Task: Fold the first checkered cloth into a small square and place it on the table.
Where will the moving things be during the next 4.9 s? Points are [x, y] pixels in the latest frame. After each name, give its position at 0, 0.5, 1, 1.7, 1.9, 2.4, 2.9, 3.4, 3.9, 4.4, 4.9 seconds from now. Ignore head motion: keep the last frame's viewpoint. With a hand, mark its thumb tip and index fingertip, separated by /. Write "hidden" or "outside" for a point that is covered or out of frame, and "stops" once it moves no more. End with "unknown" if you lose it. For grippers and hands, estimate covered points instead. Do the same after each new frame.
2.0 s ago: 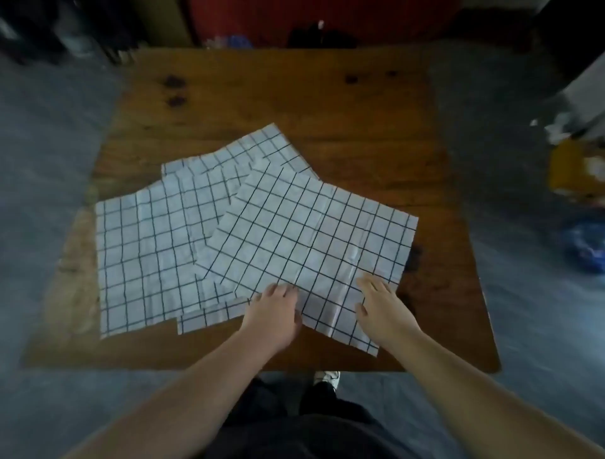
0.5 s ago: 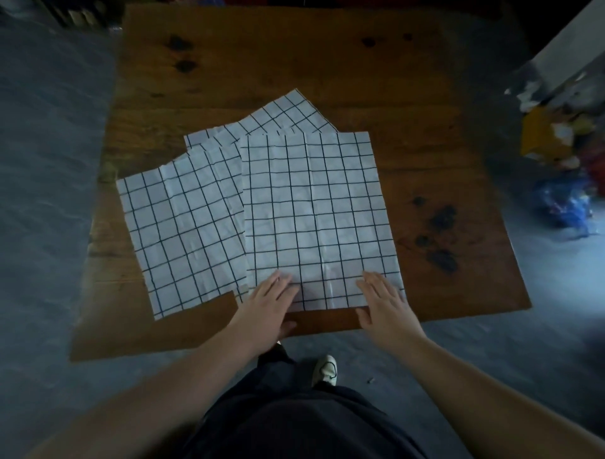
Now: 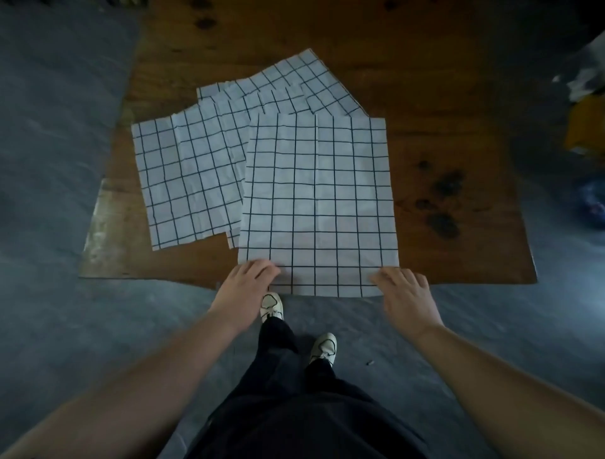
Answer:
white checkered cloth: [317, 201] [325, 211] [315, 177] [307, 170] [305, 165] [307, 171] [303, 174] [297, 182] [287, 178] stops
left hand: [258, 289]/[278, 270] [263, 282]/[272, 274] [250, 159]/[252, 158] [257, 145]/[252, 116] [241, 152]/[231, 126] [236, 186]/[234, 181] [235, 190]/[231, 198] [232, 215]/[222, 203] [276, 235]/[281, 212] [280, 246]/[281, 215] [236, 242]/[227, 212]
right hand: [390, 298]/[372, 278] [429, 283]/[417, 278] [399, 162]/[392, 159] [366, 151]/[372, 133] [356, 173]/[356, 158] [370, 210]/[381, 196] [367, 219]/[375, 211] [368, 218]/[381, 202] [323, 244]/[324, 216] [293, 246]/[299, 220] [337, 244]/[354, 219]

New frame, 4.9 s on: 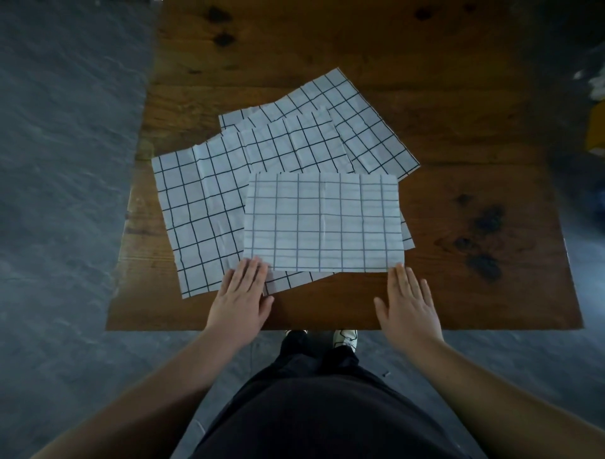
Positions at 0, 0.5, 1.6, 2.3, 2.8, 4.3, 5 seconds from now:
white checkered cloth: [323, 222] [322, 222] [320, 221] [319, 219] [315, 214] [308, 241] [324, 230]
left hand: [272, 293]/[261, 258] [304, 292]/[302, 258] [314, 268]/[314, 245] [305, 260]/[307, 256] [311, 246]/[309, 239] [290, 170]/[304, 190] [298, 187]/[309, 190]
right hand: [378, 294]/[394, 264] [339, 293]/[344, 262] [372, 265]/[381, 244] [330, 266]/[328, 261] [325, 248]/[325, 249] [338, 206]/[336, 212] [369, 171]/[360, 188]

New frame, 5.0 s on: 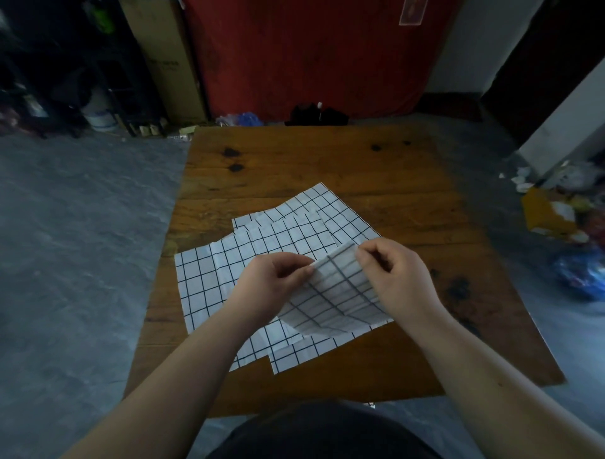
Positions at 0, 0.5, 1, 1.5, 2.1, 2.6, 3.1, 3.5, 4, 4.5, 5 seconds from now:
white checkered cloth: [333, 293] [344, 286] [341, 286] [332, 287] [284, 242] [305, 273] [301, 282] [286, 256] [291, 278] [318, 311] [329, 302]
left hand: [312, 265]/[320, 266] [291, 273]/[298, 270] [307, 265]/[311, 258] [332, 229]/[336, 232] [257, 191]/[262, 194] [318, 238]/[327, 240] [282, 217]/[289, 218] [280, 220]/[286, 222] [293, 229]/[298, 231] [316, 270]/[313, 254] [324, 276]/[328, 275]
right hand: [358, 251]/[353, 262] [375, 243]/[367, 251] [362, 248]/[355, 252] [358, 257]/[350, 259] [390, 264]/[383, 265] [330, 251]/[325, 230] [351, 271]/[344, 279] [370, 277]/[364, 270] [336, 269]/[330, 259] [340, 273]/[334, 276] [343, 270]/[341, 260]

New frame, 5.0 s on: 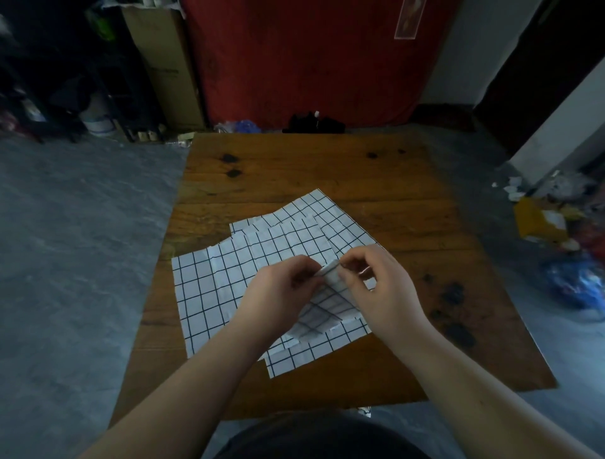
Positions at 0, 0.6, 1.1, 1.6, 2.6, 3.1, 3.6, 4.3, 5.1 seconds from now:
white checkered cloth: [326, 303] [320, 291] [310, 278] [363, 283] [519, 262] [527, 267] [525, 256] [539, 295] [543, 282]
left hand: [321, 277]/[325, 276] [323, 256]/[331, 254] [301, 232]/[308, 233] [367, 249]/[377, 251] [445, 262]/[458, 263] [496, 249]/[495, 248] [478, 236]/[502, 239] [523, 253]/[528, 249] [513, 256]/[529, 253]
right hand: [340, 272]/[338, 262] [334, 265]/[329, 260] [362, 262]/[356, 256] [375, 259]/[369, 252] [550, 220]/[544, 219] [554, 227]/[555, 226] [560, 271]/[549, 266] [535, 259]/[538, 253] [549, 245]/[551, 246]

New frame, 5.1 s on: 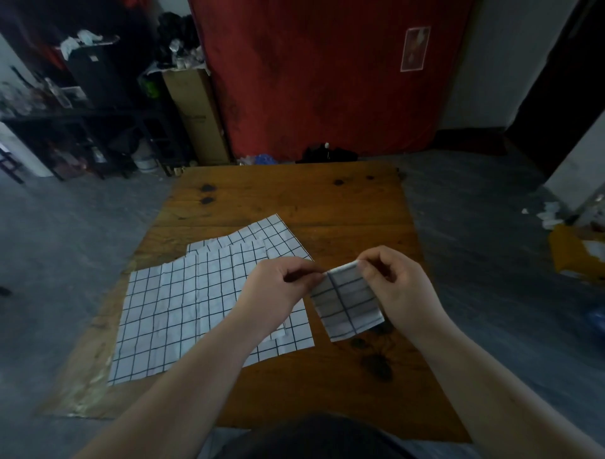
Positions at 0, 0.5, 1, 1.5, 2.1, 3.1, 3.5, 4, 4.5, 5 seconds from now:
white checkered cloth: [345, 301] [344, 308] [347, 314] [316, 314] [202, 275] outside hidden outside outside outside
left hand: [320, 273]/[329, 270] [322, 271]/[325, 269] [337, 277]/[339, 273] [319, 270]/[322, 269] [198, 229]/[204, 233] outside unknown
right hand: [358, 264]/[353, 264] [362, 268]/[355, 269] [357, 273]/[352, 273] [324, 278]/[318, 278] [265, 287]/[258, 286] outside unknown

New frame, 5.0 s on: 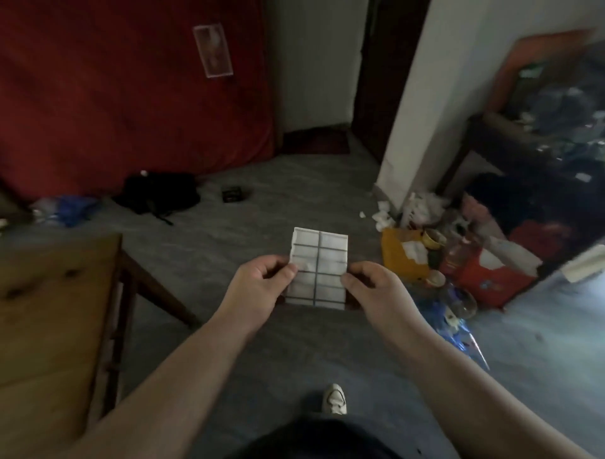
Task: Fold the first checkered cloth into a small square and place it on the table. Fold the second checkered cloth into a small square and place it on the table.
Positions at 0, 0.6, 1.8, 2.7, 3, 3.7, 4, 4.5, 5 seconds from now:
white checkered cloth: [318, 268] [243, 167] [80, 123] [11, 251] [43, 270] [63, 268] [63, 268] hidden hidden
left hand: [293, 264]/[302, 264] [221, 155]/[225, 157] [66, 112]/[71, 107] [10, 239]/[13, 239] [40, 260]/[45, 260] [57, 242]/[57, 250] [68, 220]/[72, 236] [201, 191]/[222, 200] [259, 231]/[285, 247]
right hand: [341, 274]/[337, 272] [256, 151]/[251, 151] [86, 105]/[89, 105] outside [14, 249]/[12, 250] [10, 246]/[14, 262] [24, 221]/[21, 241] [176, 202]/[178, 221] [223, 248]/[227, 277]

